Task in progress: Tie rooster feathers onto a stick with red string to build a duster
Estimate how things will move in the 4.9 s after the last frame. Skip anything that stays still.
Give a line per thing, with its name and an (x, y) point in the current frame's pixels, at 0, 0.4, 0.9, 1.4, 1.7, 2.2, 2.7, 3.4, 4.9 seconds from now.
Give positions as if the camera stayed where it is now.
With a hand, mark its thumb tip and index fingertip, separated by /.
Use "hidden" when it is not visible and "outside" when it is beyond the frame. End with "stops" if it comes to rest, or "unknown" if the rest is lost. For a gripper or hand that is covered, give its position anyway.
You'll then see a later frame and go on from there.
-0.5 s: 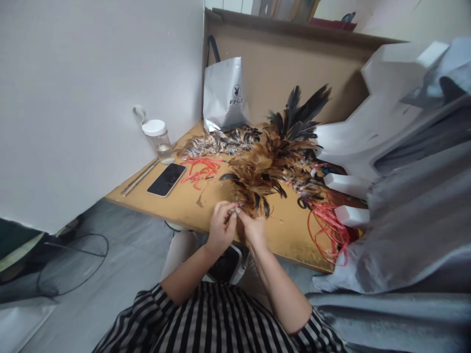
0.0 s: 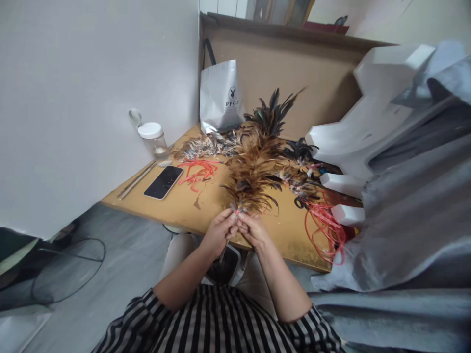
brown and black feather duster: (255, 161) (251, 156) (233, 146) (243, 138) (243, 138) (241, 140) (242, 141) (250, 137) (264, 135)
red binding string: hidden (235, 208) (247, 209) (264, 197) (261, 190) (259, 190) (259, 190) hidden hidden
small brown feather tuft: hidden hidden hidden hidden hidden (281, 173) (278, 173) (254, 170) (255, 171)
left hand: (236, 215)/(239, 217) (233, 210)/(235, 218) (224, 196)/(222, 204) (238, 179)/(236, 181) (239, 175)/(236, 177) (236, 175)/(235, 177) (236, 175)/(235, 177) (239, 177)/(239, 180) (240, 179)/(243, 177)
right hand: (238, 215)/(238, 220) (235, 211)/(235, 216) (269, 220)/(266, 226) (286, 195)/(285, 200) (273, 179)/(271, 180) (276, 184)/(275, 188) (274, 181)/(275, 182) (253, 178)/(253, 178) (243, 180)/(240, 185)

